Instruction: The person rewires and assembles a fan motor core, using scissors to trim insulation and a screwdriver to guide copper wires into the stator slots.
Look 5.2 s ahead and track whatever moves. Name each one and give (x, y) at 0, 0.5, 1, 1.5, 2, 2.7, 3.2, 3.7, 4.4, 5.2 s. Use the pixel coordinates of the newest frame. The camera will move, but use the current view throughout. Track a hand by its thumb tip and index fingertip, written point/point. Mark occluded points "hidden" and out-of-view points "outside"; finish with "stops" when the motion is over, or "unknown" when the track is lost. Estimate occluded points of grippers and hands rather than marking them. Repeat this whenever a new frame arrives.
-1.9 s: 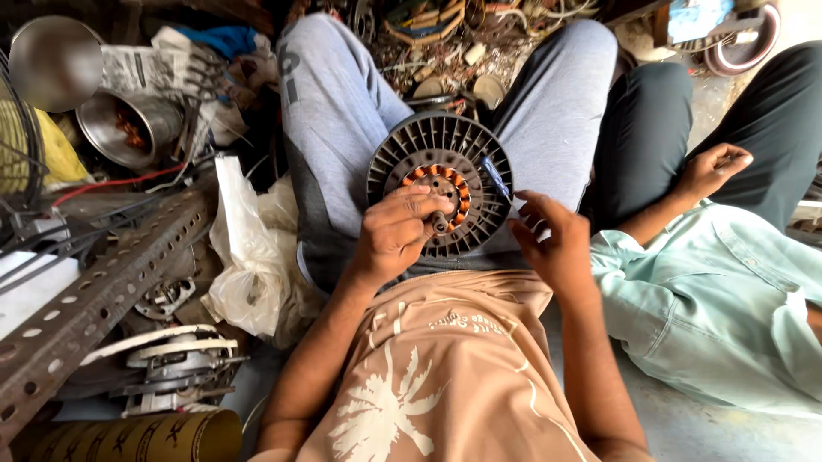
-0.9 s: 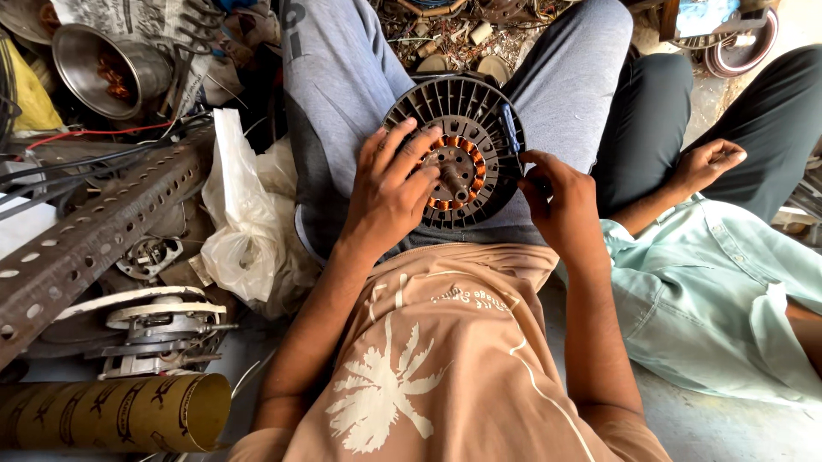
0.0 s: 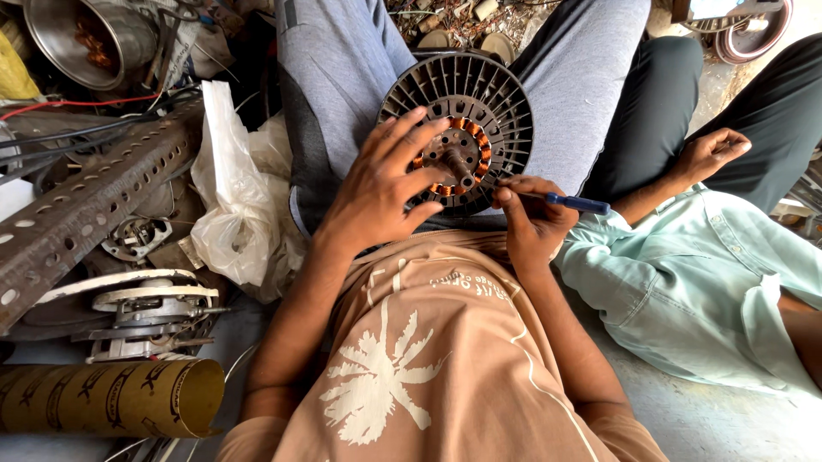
fan motor core with copper coils and black housing: (453, 151) (457, 148) (457, 146) (450, 145) (445, 147) (449, 147) (451, 135) (459, 135) (460, 133) (465, 131)
blue-handled screwdriver: (555, 200) (538, 207) (542, 202) (562, 126) (509, 107) (516, 105) stops
left hand: (438, 204)/(435, 185) (446, 192)/(441, 182) (458, 180)/(455, 162) (467, 178)/(459, 178) (468, 174)/(466, 167) (461, 169)/(465, 147) (467, 163)/(478, 135) (462, 182)/(456, 162) (437, 177)/(430, 170) (449, 117)/(441, 95)
right hand: (504, 191)/(512, 188) (499, 196)/(510, 191) (514, 190)/(522, 186) (526, 154)/(540, 113) (516, 161)/(521, 107) (488, 177)/(490, 162) (487, 172)/(489, 159) (480, 167)/(485, 156) (491, 170)/(500, 161) (502, 135)/(514, 113)

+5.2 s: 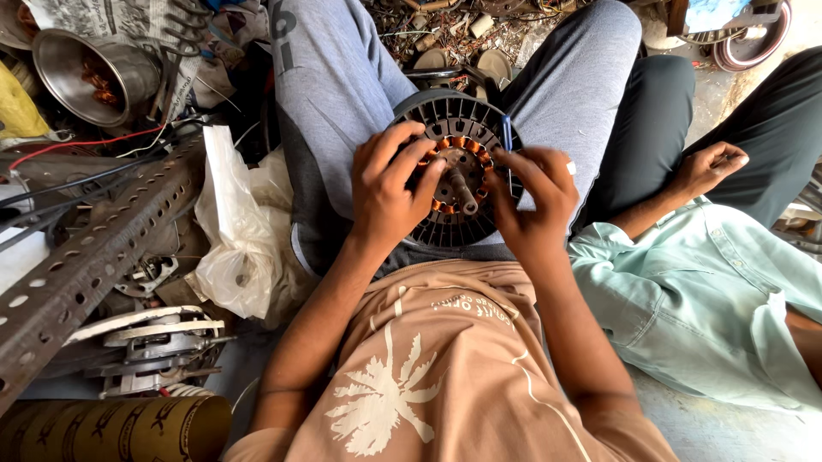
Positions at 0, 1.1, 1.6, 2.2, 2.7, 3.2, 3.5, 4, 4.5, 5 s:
small yellowish scrap of sandpaper: hidden outside outside outside outside outside (472, 18) (455, 4) (464, 12) (465, 11)
left hand: (436, 160)/(428, 139) (464, 130)/(462, 119) (462, 129)/(460, 120) (463, 123)/(459, 115) (461, 123)/(457, 116) (435, 18)/(441, 30) (468, 45)/(476, 43) (450, 27)/(454, 29) (463, 35)/(462, 41) (461, 34)/(461, 43)
right hand: (489, 176)/(499, 156) (482, 157)/(490, 140) outside outside outside outside (473, 22)/(473, 20) (490, 28)/(488, 13) (471, 34)/(473, 30) (470, 37)/(473, 28)

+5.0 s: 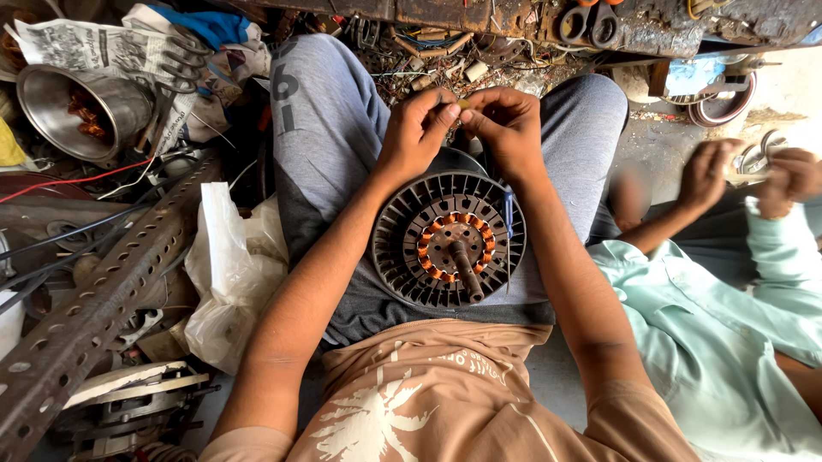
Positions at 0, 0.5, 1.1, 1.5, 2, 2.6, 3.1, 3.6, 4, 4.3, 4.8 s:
orange-handled scissors: hidden hidden hidden hidden hidden hidden outside outside (474, 130) (467, 131) (477, 122)
left hand: (456, 110)/(455, 115) (449, 100)/(452, 105) (456, 103)/(455, 105) (456, 104)/(451, 107) (459, 104)/(460, 100) (447, 94)/(448, 99) (446, 108)/(446, 120) (436, 95)/(440, 113) (444, 103)/(437, 119) (440, 96)/(435, 115) (438, 95)/(434, 116)
right hand: (465, 111)/(468, 102) (466, 109)/(466, 99) (463, 107)/(466, 101) (472, 100)/(466, 100) (467, 99)/(464, 98) (455, 102)/(455, 95) (598, 19)/(613, 3) outside (486, 159)/(478, 125) (479, 158)/(465, 121) (492, 141)/(479, 114)

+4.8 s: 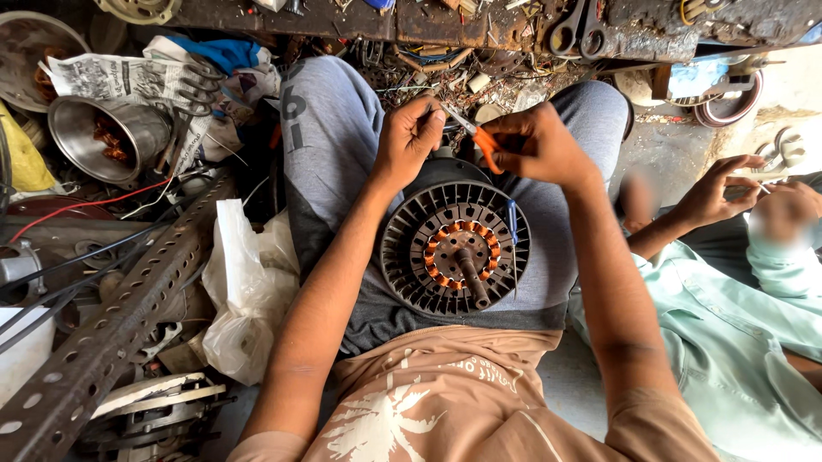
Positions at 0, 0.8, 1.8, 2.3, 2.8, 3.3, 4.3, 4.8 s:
left hand: (443, 114)/(439, 133) (432, 279)/(425, 275) (463, 315)/(458, 308) (462, 317)/(461, 306) (467, 308)/(467, 300) (468, 298)/(468, 295) (469, 303)/(468, 296) (459, 312)/(451, 313)
right hand: (496, 156)/(482, 131) (578, 189)/(585, 184) (482, 296)/(490, 291) (473, 295)/(476, 289) (473, 301)/(476, 293) (474, 298)/(476, 297) (476, 298)/(476, 293) (472, 304)/(477, 296)

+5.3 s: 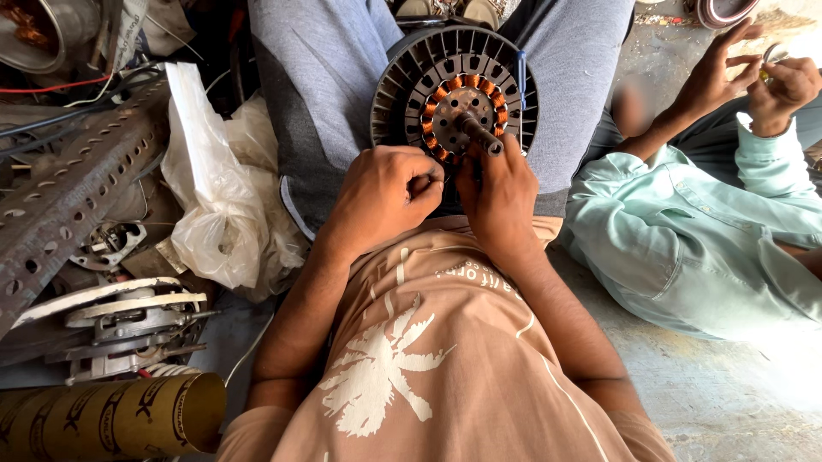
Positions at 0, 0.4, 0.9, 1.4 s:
small yellowish scrap of sandpaper: hidden (473, 169) (468, 186) hidden
left hand: (440, 182)/(434, 182) (465, 191)/(457, 165) (464, 166)/(463, 166) (447, 166)/(447, 153)
right hand: (468, 161)/(476, 142) (486, 164)/(492, 160) (483, 188)/(486, 186) (474, 169)/(480, 158)

